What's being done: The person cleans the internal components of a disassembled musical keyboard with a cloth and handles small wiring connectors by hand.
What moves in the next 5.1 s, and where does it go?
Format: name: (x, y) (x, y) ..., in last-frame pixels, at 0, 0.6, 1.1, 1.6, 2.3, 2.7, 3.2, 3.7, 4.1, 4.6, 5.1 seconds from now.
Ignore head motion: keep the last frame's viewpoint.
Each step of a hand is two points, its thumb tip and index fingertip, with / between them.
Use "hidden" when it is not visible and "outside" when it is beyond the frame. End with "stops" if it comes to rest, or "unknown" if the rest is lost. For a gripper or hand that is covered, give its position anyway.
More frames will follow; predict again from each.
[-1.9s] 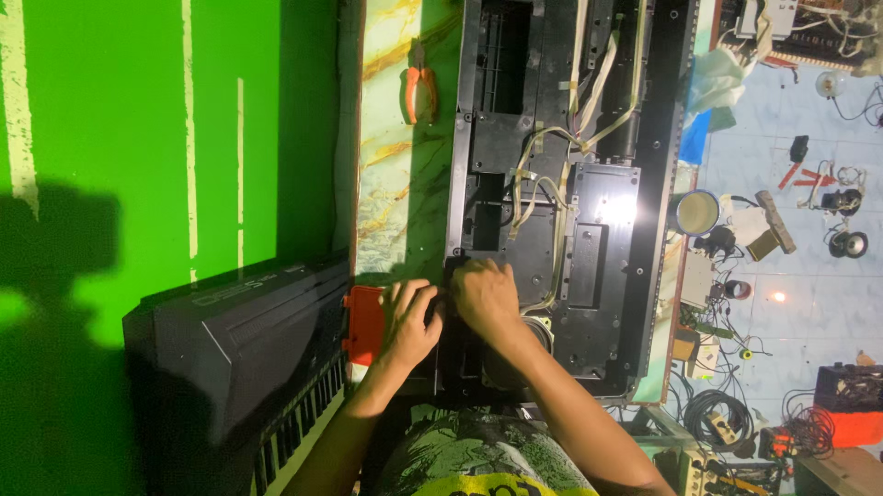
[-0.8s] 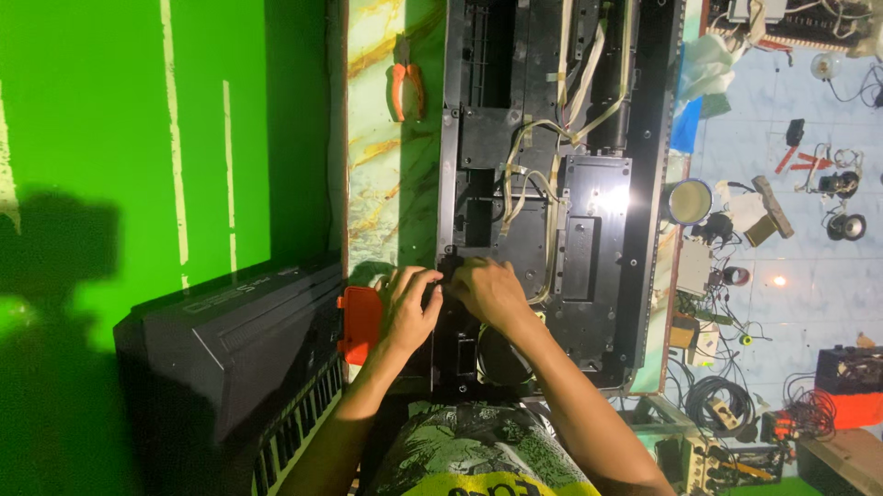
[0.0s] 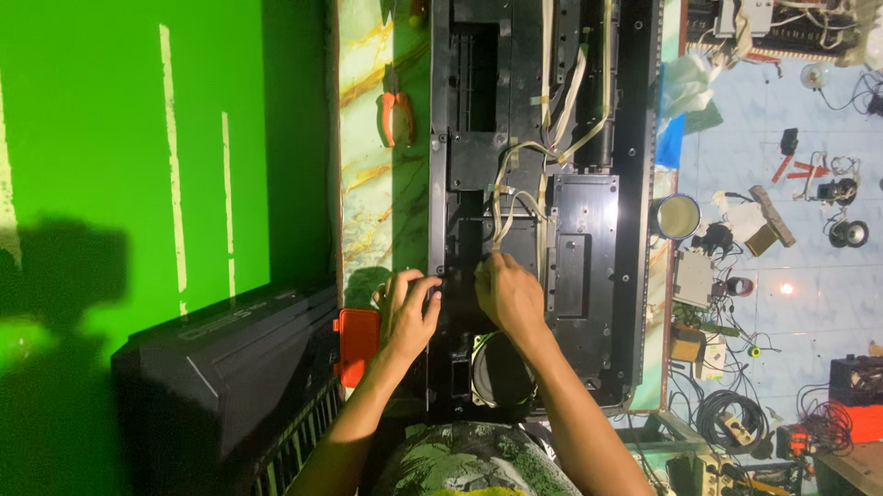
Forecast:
small crumpled tissue wad: hidden (477, 258) hidden hidden (488, 254) (486, 261) (485, 270) (468, 285) (471, 282) (472, 279) (489, 257)
left hand: (439, 296)/(437, 281) (444, 287)/(443, 272) (443, 292)/(443, 283) (447, 288)/(447, 281) (445, 287)/(445, 280) (452, 291)/(453, 282) (450, 282)/(448, 273) (465, 296)/(466, 278) (465, 287)/(463, 279) (462, 284)/(459, 280) (460, 278)/(458, 267)
right hand: (479, 274)/(489, 266) (479, 266)/(482, 256) (486, 300)/(490, 295) (467, 283)/(473, 278) (485, 272)/(492, 270) (464, 294)/(464, 285) (485, 275)/(484, 256) (470, 289)/(473, 281) (477, 285)/(482, 282) (474, 283)/(476, 276) (500, 276)/(504, 259)

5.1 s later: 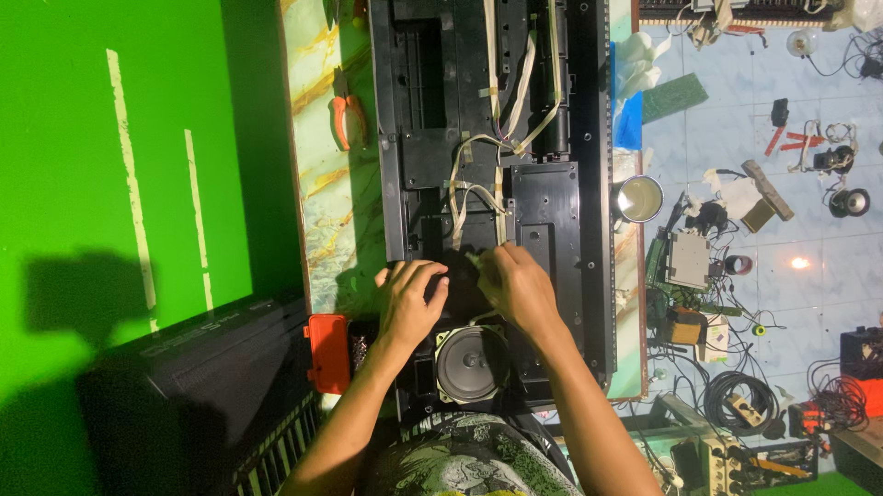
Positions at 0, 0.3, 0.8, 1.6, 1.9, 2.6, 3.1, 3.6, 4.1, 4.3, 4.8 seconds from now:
small crumpled tissue wad: (473, 258) (480, 247) hidden hidden hidden hidden hidden hidden hidden hidden (450, 213)
left hand: (446, 281)/(443, 270) (449, 281)/(447, 274) (443, 293)/(447, 287) (433, 292)/(434, 287) (431, 295)/(433, 290) (443, 301)/(442, 289) (437, 306)/(444, 280) (434, 283)/(442, 259) (438, 269)/(441, 240) (441, 264)/(445, 234) (443, 266)/(442, 230)
right hand: (486, 276)/(489, 259) (482, 267)/(483, 255) (480, 294)/(483, 286) (466, 291)/(460, 281) (467, 302)/(470, 304) (474, 281)/(466, 273) (462, 302)/(458, 290) (456, 286)/(454, 269) (457, 258)/(460, 250) (457, 252)/(461, 240) (456, 231)/(463, 219)

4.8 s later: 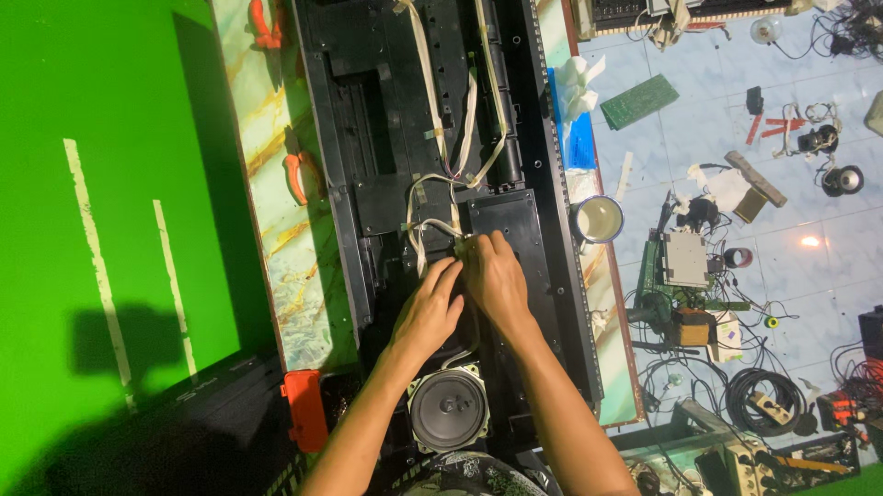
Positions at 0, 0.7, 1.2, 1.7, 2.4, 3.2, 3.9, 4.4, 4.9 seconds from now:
small crumpled tissue wad: (464, 245) hidden hidden (472, 339) hidden hidden outside outside outside
left hand: (462, 298)/(457, 263) (457, 324)/(454, 293) (455, 336)/(455, 314) (448, 348)/(451, 332) (444, 362)/(445, 351) (426, 446)/(429, 438) outside outside outside
right hand: (471, 262)/(477, 250) (475, 313)/(477, 293) (474, 330)/(471, 315) (492, 350)/(490, 337) (503, 376)/(501, 367) (469, 427)/(474, 416) outside outside outside

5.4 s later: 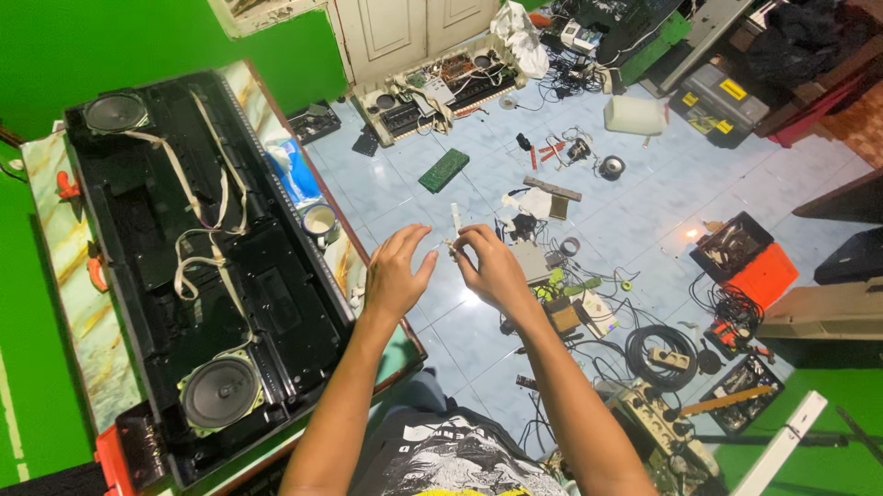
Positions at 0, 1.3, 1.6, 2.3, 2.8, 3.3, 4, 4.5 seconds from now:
small crumpled tissue wad: (453, 248) (354, 90) (324, 82) (273, 113) (288, 210) (332, 300) stops
left hand: (434, 254)/(428, 228) (345, 119)/(329, 103) (319, 102)/(301, 89) (280, 122)/(259, 118) (295, 220)/(273, 226) (322, 268)/(309, 275) (260, 203)/(246, 206) (287, 153)/(257, 144)
right hand: (456, 255)/(458, 246) (362, 99)/(360, 92) (330, 89)/(327, 84) (284, 111)/(279, 113) (293, 202)/(282, 210) (317, 266)/(308, 265) (265, 189)/(254, 190) (298, 147)/(259, 139)

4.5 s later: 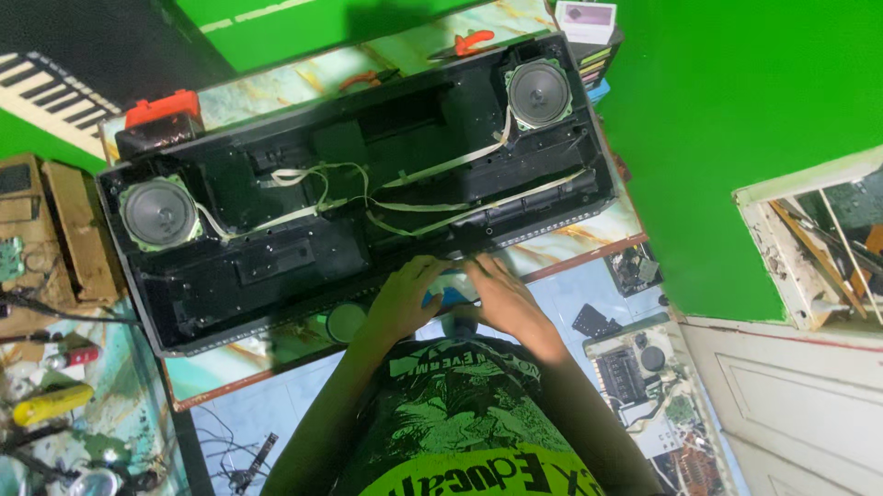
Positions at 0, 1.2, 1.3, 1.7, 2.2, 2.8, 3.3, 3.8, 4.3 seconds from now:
large white tissue sheet: (455, 282) (467, 277) (468, 277) (457, 270) (453, 271) (450, 278) (446, 273) (447, 268) (458, 262)
left hand: (440, 301)/(448, 263) (454, 282)/(452, 267) (456, 279)/(454, 266) (447, 274)/(448, 256) (467, 285)/(458, 255) (462, 293)/(457, 274) (473, 293)/(466, 276) (465, 284)/(465, 271) (435, 269)/(442, 255)
right hand: (453, 313)/(466, 259) (470, 293)/(466, 260) (463, 290)/(464, 258) (464, 284)/(464, 242) (467, 268)/(460, 261) (475, 267)/(463, 263) (470, 262)/(457, 265) (490, 260)/(474, 253) (491, 226)/(480, 207)

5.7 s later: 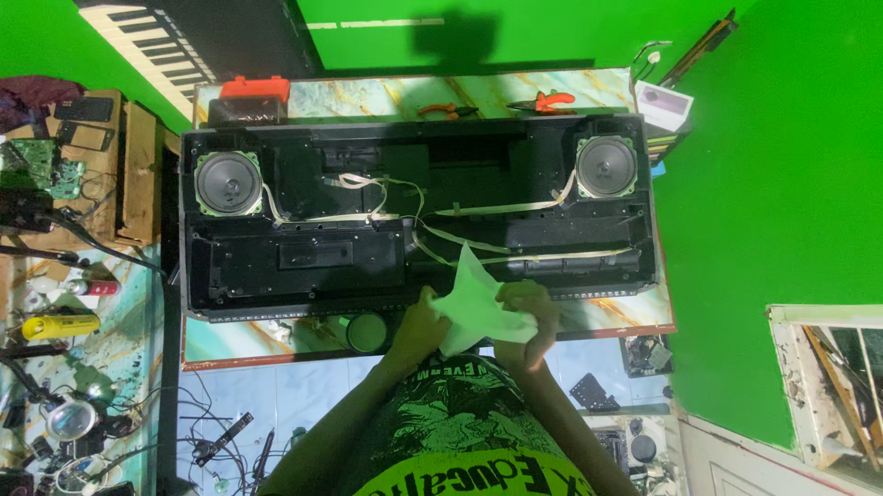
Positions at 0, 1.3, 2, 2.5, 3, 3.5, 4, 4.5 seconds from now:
large white tissue sheet: (477, 306) (448, 315) (442, 310) (432, 307) (438, 297) (406, 296) (396, 298) (395, 311)
left hand: (446, 314)/(435, 298) (429, 294)/(454, 286) (427, 307)/(423, 285) (413, 309)/(407, 283) (406, 308)/(400, 291) (397, 309)/(386, 294) (385, 308)/(385, 296) (383, 318)/(376, 290)
right hand: (506, 315)/(518, 304) (480, 292)/(479, 281) (441, 314)/(451, 303) (435, 310)/(447, 295) (441, 304)/(439, 292) (406, 312)/(413, 294) (389, 328)/(391, 311) (394, 330)/(393, 300)

